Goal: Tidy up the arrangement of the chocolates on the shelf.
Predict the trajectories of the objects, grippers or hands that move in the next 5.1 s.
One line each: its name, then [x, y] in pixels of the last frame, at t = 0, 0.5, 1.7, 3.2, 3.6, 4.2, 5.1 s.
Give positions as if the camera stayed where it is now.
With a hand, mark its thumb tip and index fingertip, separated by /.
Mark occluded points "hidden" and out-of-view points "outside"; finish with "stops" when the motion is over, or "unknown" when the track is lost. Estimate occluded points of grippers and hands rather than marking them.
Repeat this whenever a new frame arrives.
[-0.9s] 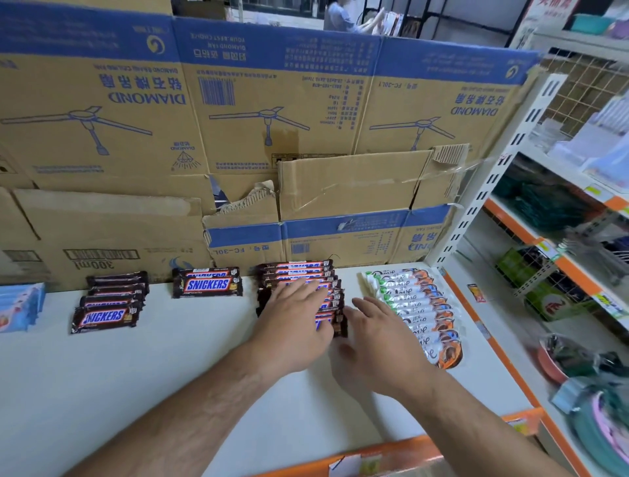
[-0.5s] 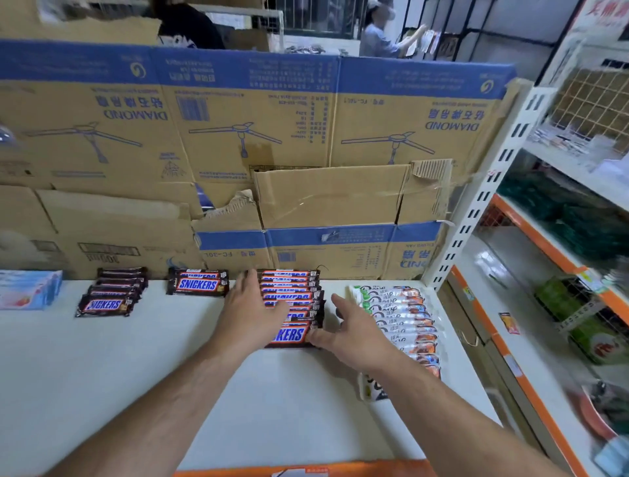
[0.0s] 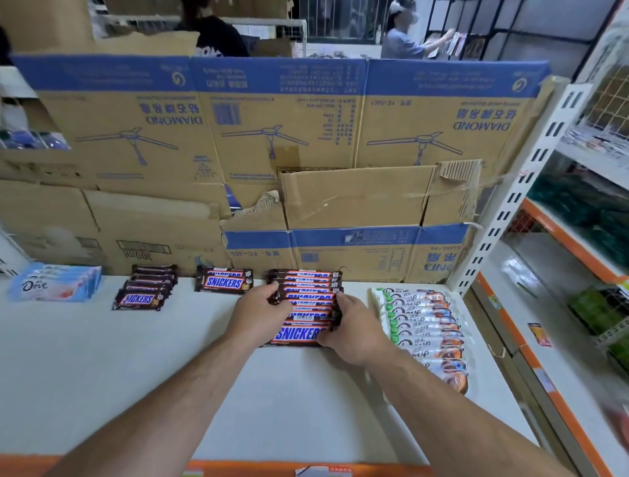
row of white Dove chocolate bars: [425, 334] [425, 334] [439, 349] [421, 322] [419, 322] [420, 313] [409, 307]
left hand: [287, 300]/[274, 278] [296, 307]/[282, 277] [432, 391]/[415, 293] [425, 361]/[406, 279] [424, 360]/[405, 279] [432, 351]/[407, 273] [411, 305]/[398, 274]
right hand: [317, 337]/[323, 306] [315, 334]/[322, 301] [427, 330]/[426, 311] [430, 313]/[440, 283] [441, 299]/[445, 285] [419, 355]/[432, 282] [420, 296]/[434, 269]

